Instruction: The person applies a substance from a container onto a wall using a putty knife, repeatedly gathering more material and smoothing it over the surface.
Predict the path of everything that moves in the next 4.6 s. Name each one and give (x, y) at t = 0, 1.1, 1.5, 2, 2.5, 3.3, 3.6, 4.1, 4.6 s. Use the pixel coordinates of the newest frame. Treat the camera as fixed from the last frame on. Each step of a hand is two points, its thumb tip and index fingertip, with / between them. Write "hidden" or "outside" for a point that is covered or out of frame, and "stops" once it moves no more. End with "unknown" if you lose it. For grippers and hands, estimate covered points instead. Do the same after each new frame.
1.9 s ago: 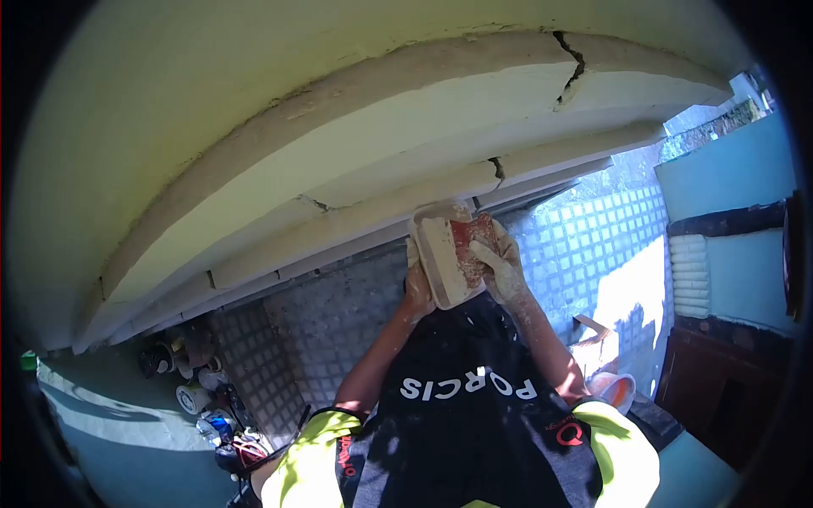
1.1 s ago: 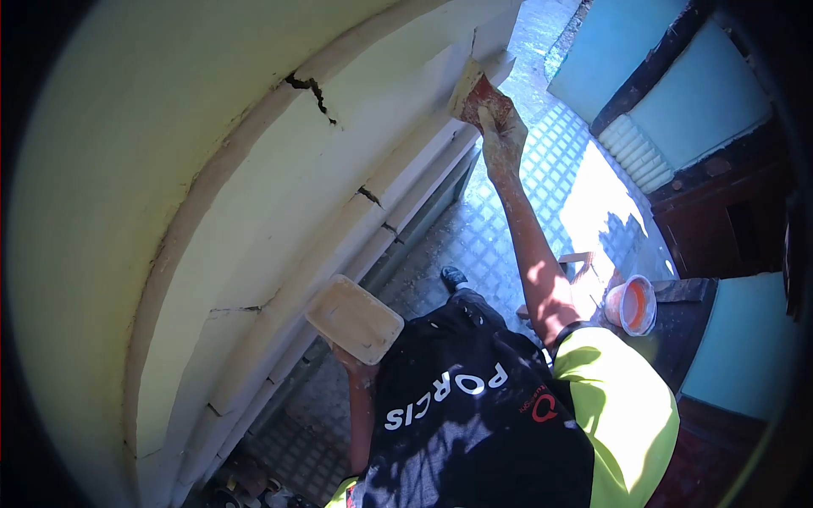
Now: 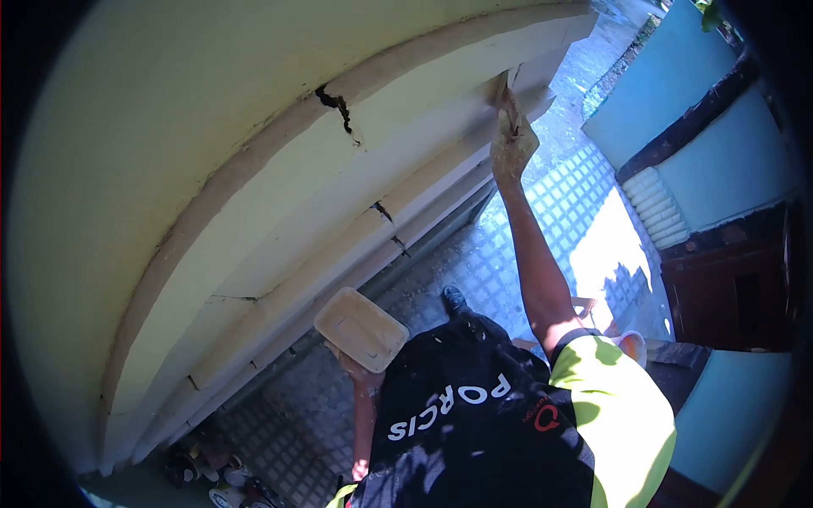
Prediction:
rectangular plastic putty container: (361, 330) (364, 321) (370, 320) stops
red putty knife: (507, 99) (510, 115) (490, 112) (520, 99) (527, 113) (488, 121) (474, 117) (461, 135) (488, 132)
left hand: (342, 340)/(349, 319) (336, 334)/(353, 309) (342, 332)/(360, 307) stops
right hand: (504, 110)/(509, 99) (514, 128)/(519, 116) (502, 127)/(504, 111) (523, 119)/(526, 106) (527, 124)/(534, 111) (500, 140)/(503, 121) (476, 132)/(481, 111) (467, 150)/(470, 130) (500, 150)/(502, 133)

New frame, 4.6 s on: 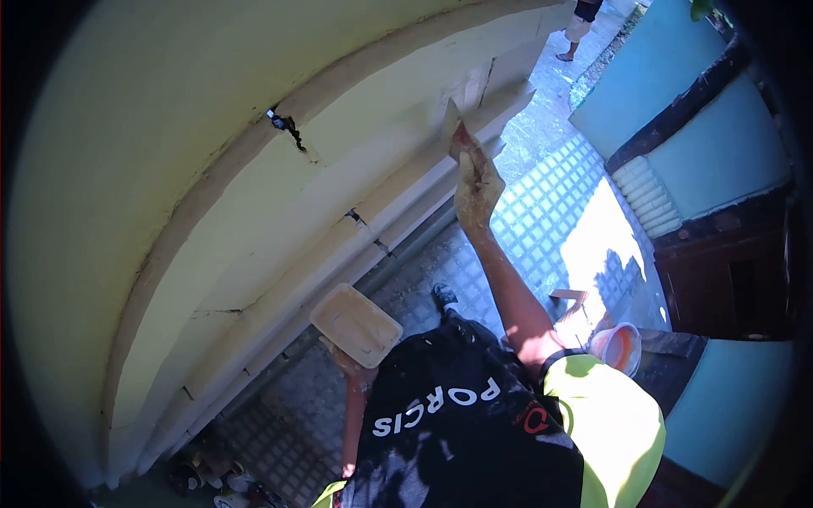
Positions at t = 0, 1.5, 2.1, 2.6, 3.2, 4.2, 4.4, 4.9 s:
rectangular plastic putty container: (357, 325) (353, 330) (353, 329) (363, 325) (378, 315) (375, 315) (370, 316) (361, 322)
red putty knife: (459, 133) (446, 121) (421, 142) (483, 109) (486, 102) (431, 146) (436, 153) (409, 154)
left hand: (324, 339)/(345, 313) (319, 342)/(339, 315) (321, 340)/(342, 313) (331, 336)/(351, 310) (354, 326)/(364, 303) (342, 328)/(364, 301) (334, 329)/(358, 301) unknown
right hand: (472, 151)/(474, 134) (438, 130)/(444, 111) (442, 156)/(444, 136) (484, 132)/(491, 114) (484, 120)/(485, 103) (446, 158)/(441, 140) (454, 161)/(449, 148) (422, 172)/(432, 145)

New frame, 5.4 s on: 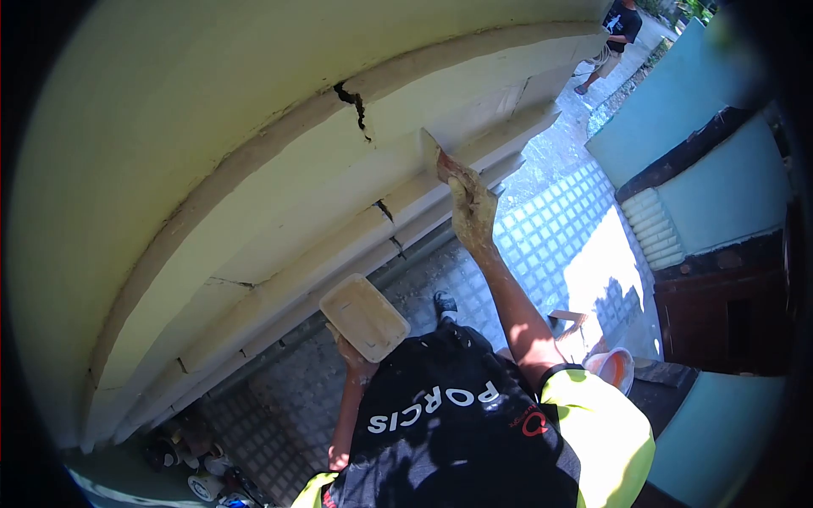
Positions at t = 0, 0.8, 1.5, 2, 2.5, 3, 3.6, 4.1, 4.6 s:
rectangular plastic putty container: (363, 317) (363, 317) (368, 314) (368, 312) (368, 310) (369, 311) (372, 313) (381, 315) (385, 313)
red putty knife: (441, 161) (480, 126) (537, 102) (528, 102) (500, 121) (497, 125) (476, 138) (481, 138) (453, 154)
left hand: (326, 325)/(354, 301) (327, 326)/(353, 299) (333, 320)/(359, 295) (331, 319)/(359, 294) (333, 316)/(359, 292) (335, 320)/(359, 294) (338, 324)/(360, 298) (350, 329)/(364, 303) (358, 331)/(370, 302)
right hand: (460, 172)/(464, 153) (483, 142)/(485, 125) (537, 116)/(538, 104) (527, 107)/(530, 95) (498, 135)/(501, 127) (500, 140)/(500, 133) (479, 162)/(487, 140) (478, 165)/(481, 141) (462, 178)/(462, 152)

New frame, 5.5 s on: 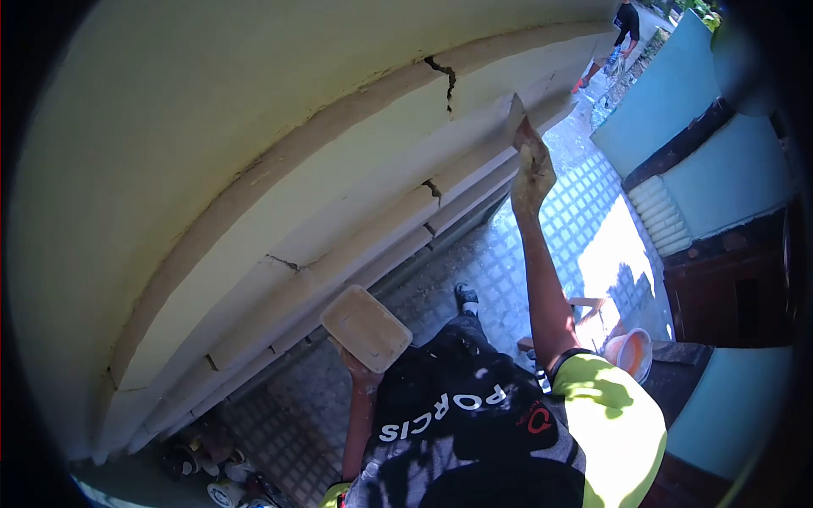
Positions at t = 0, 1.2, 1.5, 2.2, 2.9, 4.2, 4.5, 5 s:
rectangular plastic putty container: (366, 329) (378, 314) (382, 309) (380, 308) (340, 341) (334, 344) stops
red putty knife: (521, 126) (545, 114) (482, 147) (439, 225) (352, 332) (330, 330) (324, 341) (328, 342)
left hand: (335, 344)/(355, 314) (351, 329)/(366, 302) (358, 324)/(368, 298) (345, 319)/(370, 291) (306, 352)/(338, 316) (302, 356)/(327, 327) (302, 354)/(326, 328) (299, 350)/(328, 320)
right hand: (526, 148)/(529, 131) (545, 127)/(546, 115) (493, 171)/(495, 152) (452, 235)/(453, 219) (359, 327)/(359, 300) (335, 329)/(328, 309) (327, 347)/(318, 328) (330, 332)/(325, 311)

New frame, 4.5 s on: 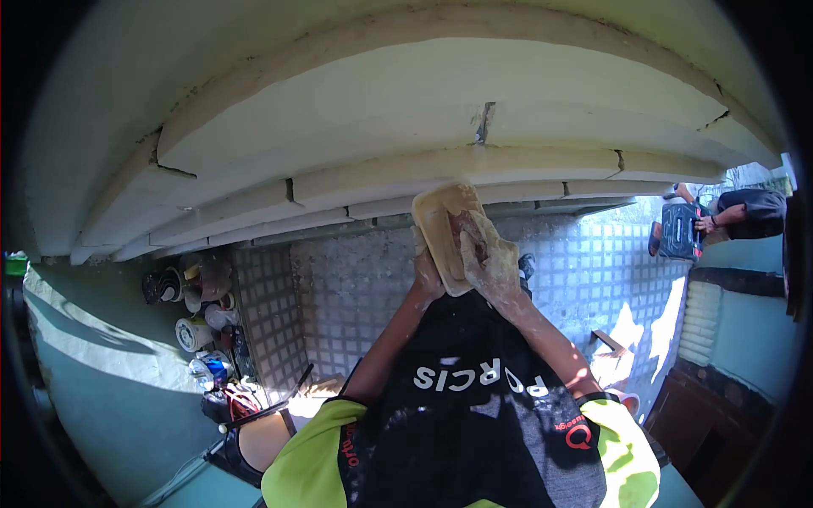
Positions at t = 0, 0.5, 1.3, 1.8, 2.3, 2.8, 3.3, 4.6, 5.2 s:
rectangular plastic putty container: (448, 239) (454, 236) (469, 251) (493, 256) (508, 247) (504, 246) (498, 249) stops
red putty knife: (467, 229) (472, 233) (630, 214) (714, 165) (698, 157) (687, 161) (704, 178) (688, 157) (718, 174)
left hand: (410, 231)/(450, 217) (416, 224)/(462, 211) (429, 241)/(461, 225) (452, 248)/(485, 227) (467, 241)/(504, 221) (462, 241)/(497, 219) stops
right hand: (467, 237)/(470, 211) (486, 223)/(486, 199) (633, 225)/(636, 217) (713, 167)/(716, 161) (698, 169)/(703, 160) (688, 179)/(690, 170) (703, 192)/(706, 183) (691, 171)/(699, 162) (713, 184)/(717, 178)

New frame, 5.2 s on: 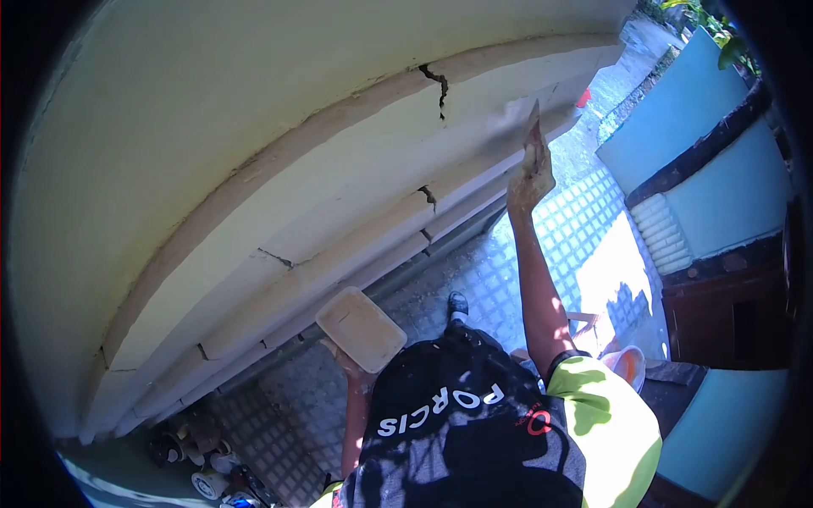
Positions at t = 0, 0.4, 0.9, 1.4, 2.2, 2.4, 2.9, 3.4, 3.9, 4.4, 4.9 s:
red putty knife: (533, 128) (508, 134) (486, 145) (513, 130) (462, 162) (495, 137) (488, 139) (450, 157) (442, 163) (451, 160) (440, 167)
right hand: (532, 144)/(537, 133) (514, 149)/(518, 138) (494, 159)/(501, 141) (509, 145)/(516, 128) (472, 184)/(473, 166) (492, 155)/(497, 140) (480, 143)/(488, 121) (452, 171)/(459, 149) (448, 186)/(449, 162) (470, 178)/(471, 161) (461, 189)/(456, 159)

